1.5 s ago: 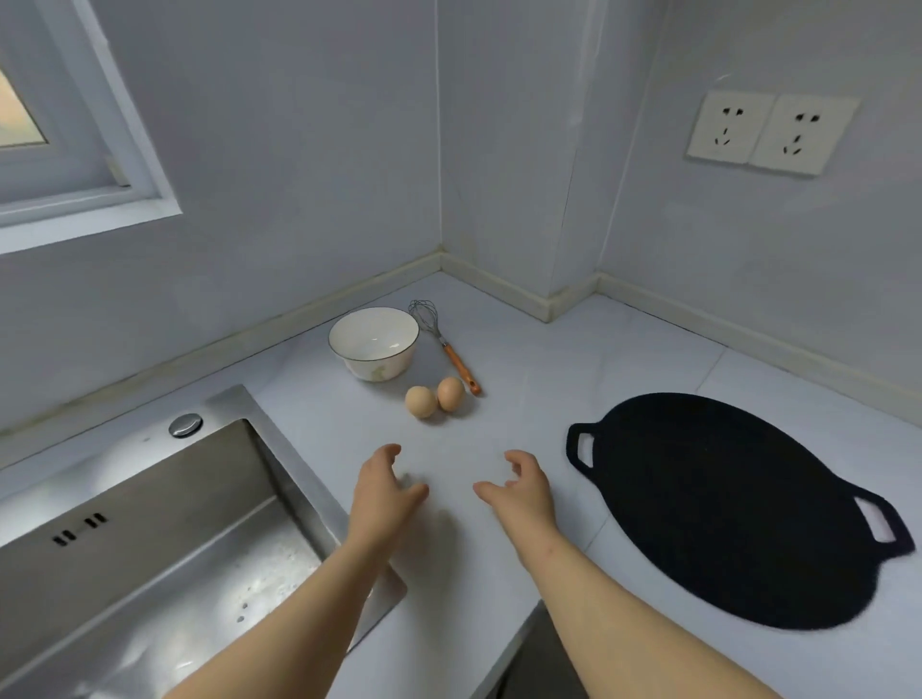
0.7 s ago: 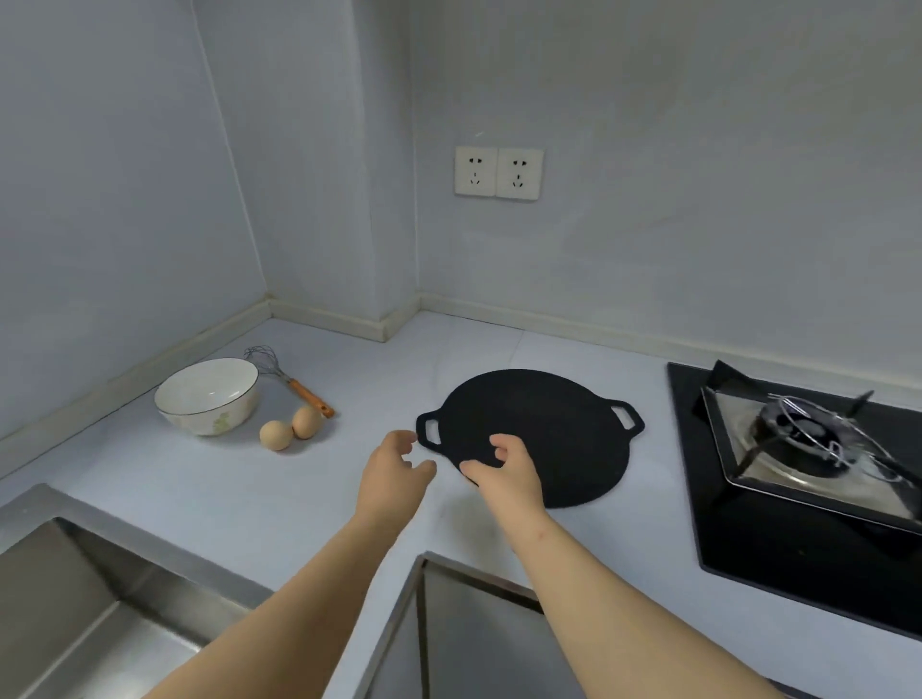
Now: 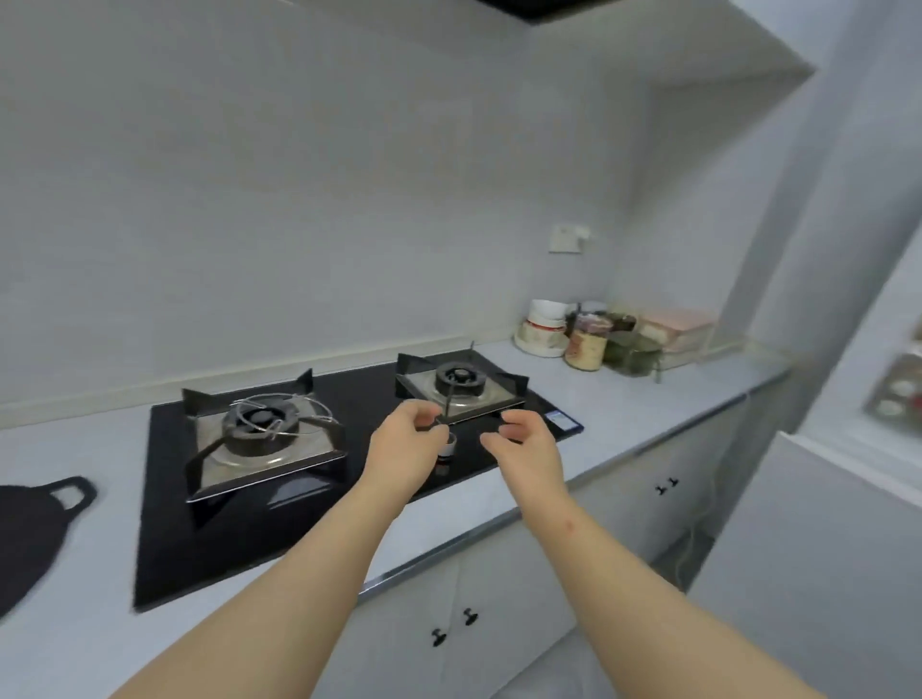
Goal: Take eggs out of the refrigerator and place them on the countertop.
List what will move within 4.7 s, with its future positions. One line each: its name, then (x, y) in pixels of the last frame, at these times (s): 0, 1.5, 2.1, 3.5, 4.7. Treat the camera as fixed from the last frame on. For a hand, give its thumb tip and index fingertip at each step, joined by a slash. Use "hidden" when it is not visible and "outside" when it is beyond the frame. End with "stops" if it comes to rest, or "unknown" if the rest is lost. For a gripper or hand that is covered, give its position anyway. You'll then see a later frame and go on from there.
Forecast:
left hand: (442, 420)/(440, 401) outside outside outside outside
right hand: (483, 434)/(496, 411) outside outside outside outside

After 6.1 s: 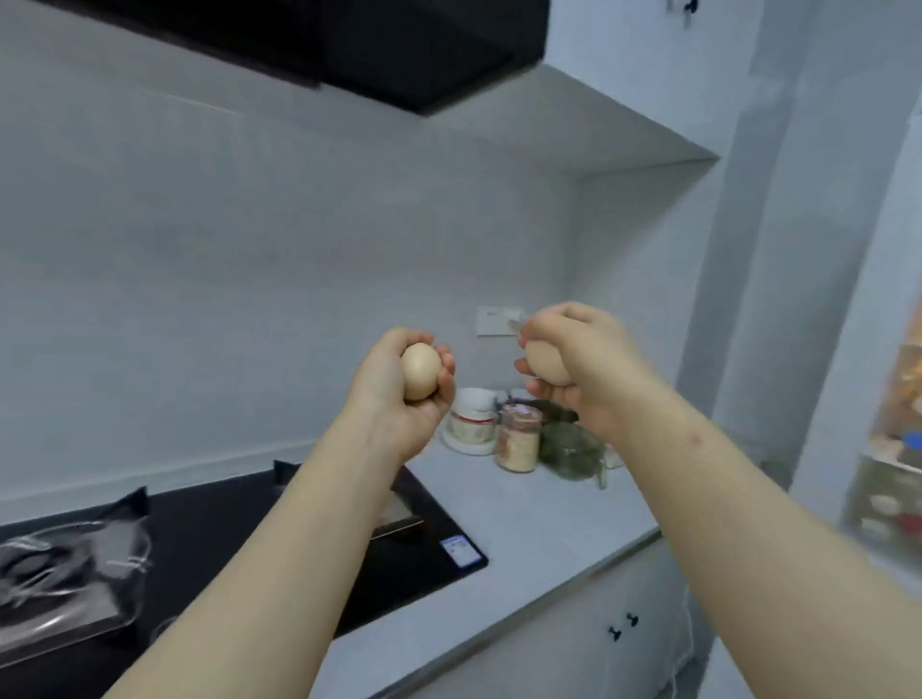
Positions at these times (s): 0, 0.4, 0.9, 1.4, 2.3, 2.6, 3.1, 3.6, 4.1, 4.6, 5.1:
brown egg: (419, 370) outside hidden hidden hidden hidden hidden hidden hidden hidden hidden
pale egg: (547, 360) outside hidden hidden hidden hidden hidden hidden hidden hidden hidden
left hand: (433, 342)/(434, 344) outside unknown
right hand: (517, 333)/(529, 330) outside unknown

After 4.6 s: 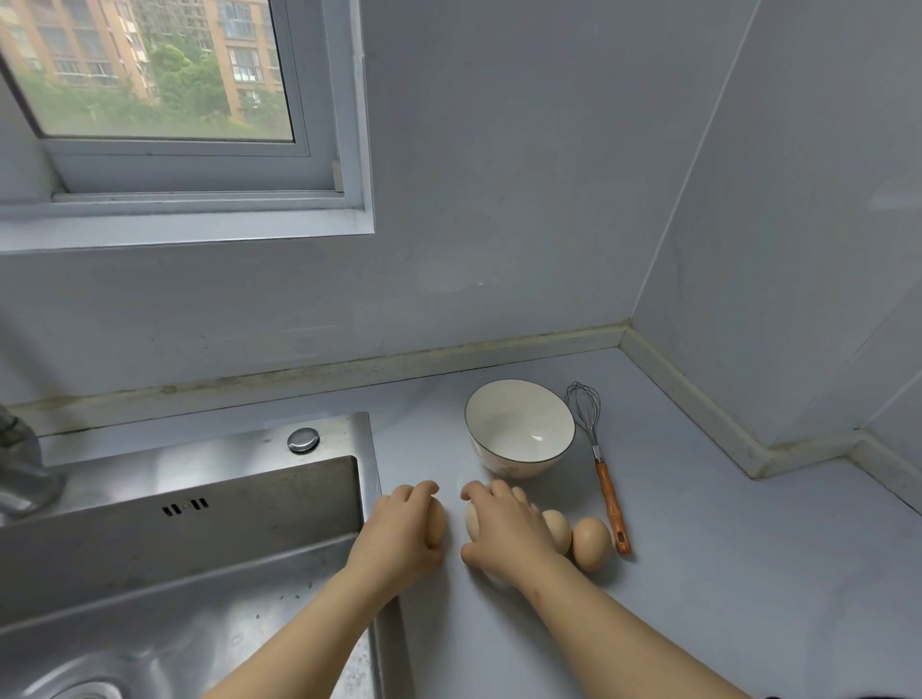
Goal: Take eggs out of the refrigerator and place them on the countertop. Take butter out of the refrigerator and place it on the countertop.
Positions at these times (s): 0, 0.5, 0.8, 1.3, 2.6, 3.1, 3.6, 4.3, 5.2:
brown egg: (434, 522) (434, 522) (430, 522) (428, 546) (329, 622) (329, 622) (329, 622) hidden hidden
pale egg: (475, 519) (474, 520) (475, 515) (452, 517) (452, 517) (452, 517) (452, 517) (452, 517) hidden
left hand: (433, 535)/(436, 474) (442, 545)/(439, 471) (443, 537)/(438, 465) (445, 546)/(437, 476) outside outside outside unknown
right hand: (467, 537)/(461, 487) (465, 538)/(462, 481) (468, 535)/(468, 476) (492, 589)/(500, 506) outside outside outside unknown

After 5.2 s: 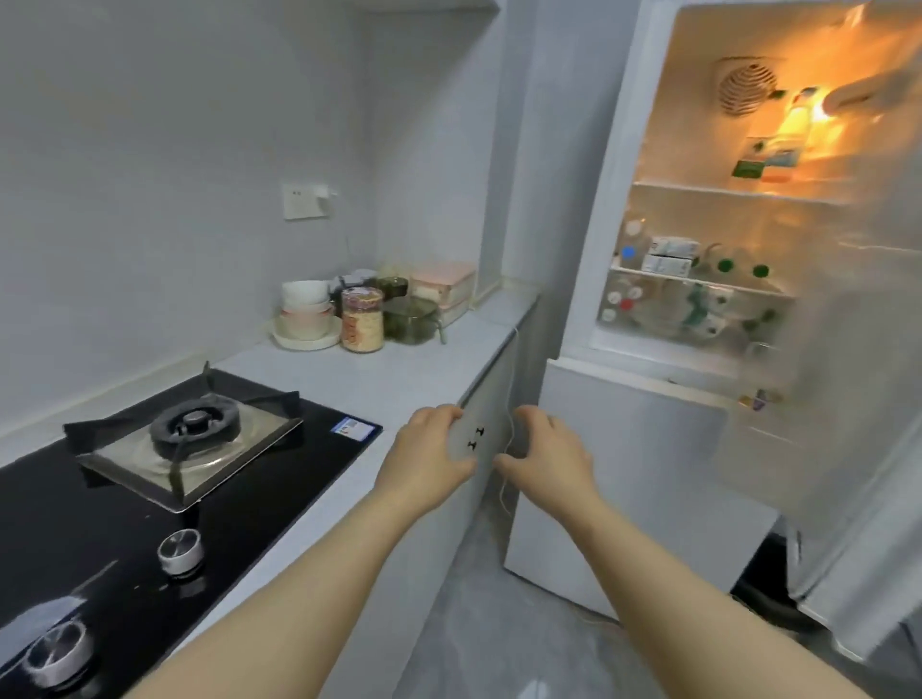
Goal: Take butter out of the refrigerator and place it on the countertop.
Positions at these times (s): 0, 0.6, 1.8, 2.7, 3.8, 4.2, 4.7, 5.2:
blue and gold butter packet: (765, 395) (765, 395) (765, 395) (777, 397) (746, 322) (747, 248) (887, 177) (820, 153)
blue and gold butter packet: (752, 404) (752, 404) (752, 404) hidden (766, 342) (777, 259) outside (865, 160)
white refrigerator door: (857, 346) (857, 346) (857, 346) (857, 346) (857, 346) (857, 346) (857, 346) outside
left hand: (474, 455)/(461, 404) (645, 382)/(648, 356) (799, 343)/(820, 351) (771, 394)/(772, 389) (766, 325)/(765, 321) (770, 241)/(766, 233) (918, 165)/(914, 153) (844, 142)/(839, 135)
right hand: (499, 449)/(515, 401) (716, 402)/(729, 379) (772, 420)/(779, 416) (791, 416)/(796, 410) (784, 351)/(770, 323) (823, 289)/(798, 272) outside outside

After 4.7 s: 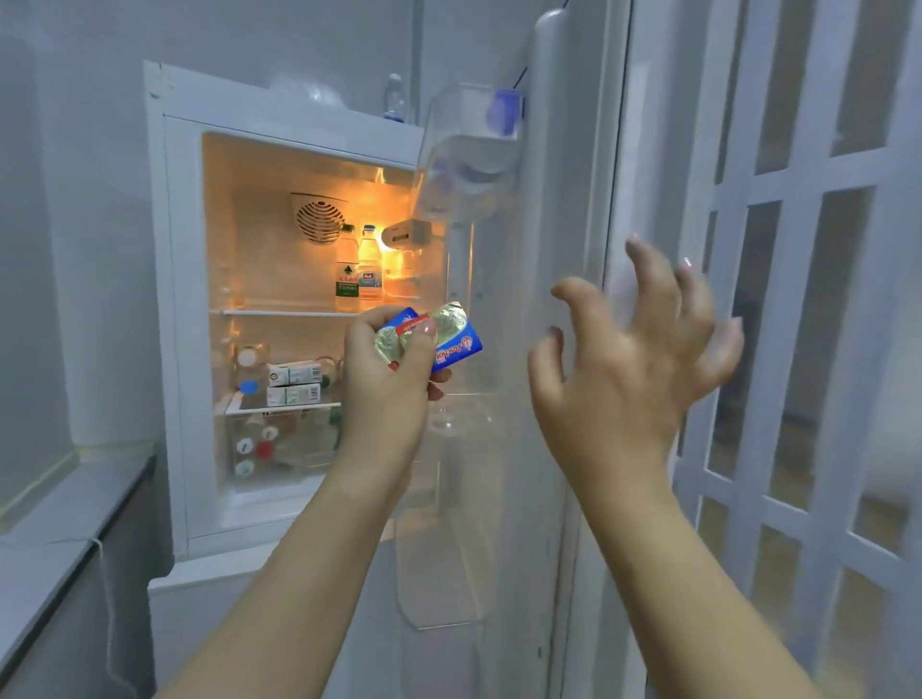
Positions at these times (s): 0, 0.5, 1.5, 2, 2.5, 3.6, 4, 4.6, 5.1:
blue and gold butter packet: (399, 331) (316, 309) (5, 334) (51, 339) (80, 388) hidden hidden hidden hidden
blue and gold butter packet: (448, 336) (371, 313) (50, 334) (87, 339) (125, 386) hidden hidden hidden hidden
white refrigerator door: (526, 375) (457, 371) (317, 323) (308, 318) (305, 313) hidden hidden hidden hidden
left hand: (422, 315)/(413, 304) (343, 294)/(330, 287) (29, 327)/(19, 322) (72, 331)/(65, 328) (105, 377)/(99, 371) unknown
right hand: (563, 334)/(561, 303) (478, 332)/(451, 327) (130, 343)/(127, 342) (140, 350)/(145, 346) (149, 369)/(138, 368) unknown

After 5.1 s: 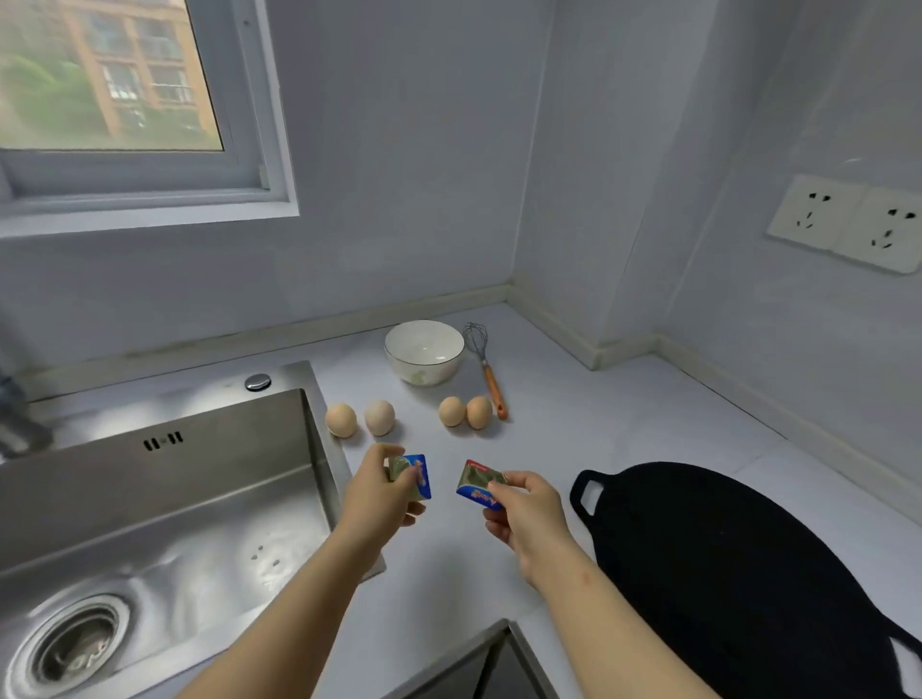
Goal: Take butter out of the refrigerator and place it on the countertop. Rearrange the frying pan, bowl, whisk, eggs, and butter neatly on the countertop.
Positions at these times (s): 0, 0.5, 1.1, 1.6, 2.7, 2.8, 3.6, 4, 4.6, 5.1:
blue and gold butter packet: (481, 484) (449, 480) (448, 475) (451, 477) (446, 474) (446, 474) (446, 474) (446, 474) hidden hidden
black two-handled frying pan: (749, 584) (749, 584) (749, 584) (749, 584) (749, 584) (749, 584) (700, 579) (694, 499) (697, 434) (681, 446)
left hand: (413, 460)/(408, 450) (408, 470)/(401, 468) (405, 467)/(402, 461) (399, 469)/(397, 456) (563, 422)/(572, 417) (597, 432)/(606, 426) (605, 493)/(575, 490) (625, 471)/(630, 468) (632, 429)/(630, 435) (610, 437)/(606, 440)
right hand: (492, 486)/(492, 479) (464, 479)/(462, 470) (458, 467)/(462, 463) (463, 479)/(469, 465) (624, 455)/(617, 451) (665, 470)/(660, 473) (844, 685)/outside (778, 586)/(781, 579) (747, 493)/(744, 486) (721, 512)/(718, 510)

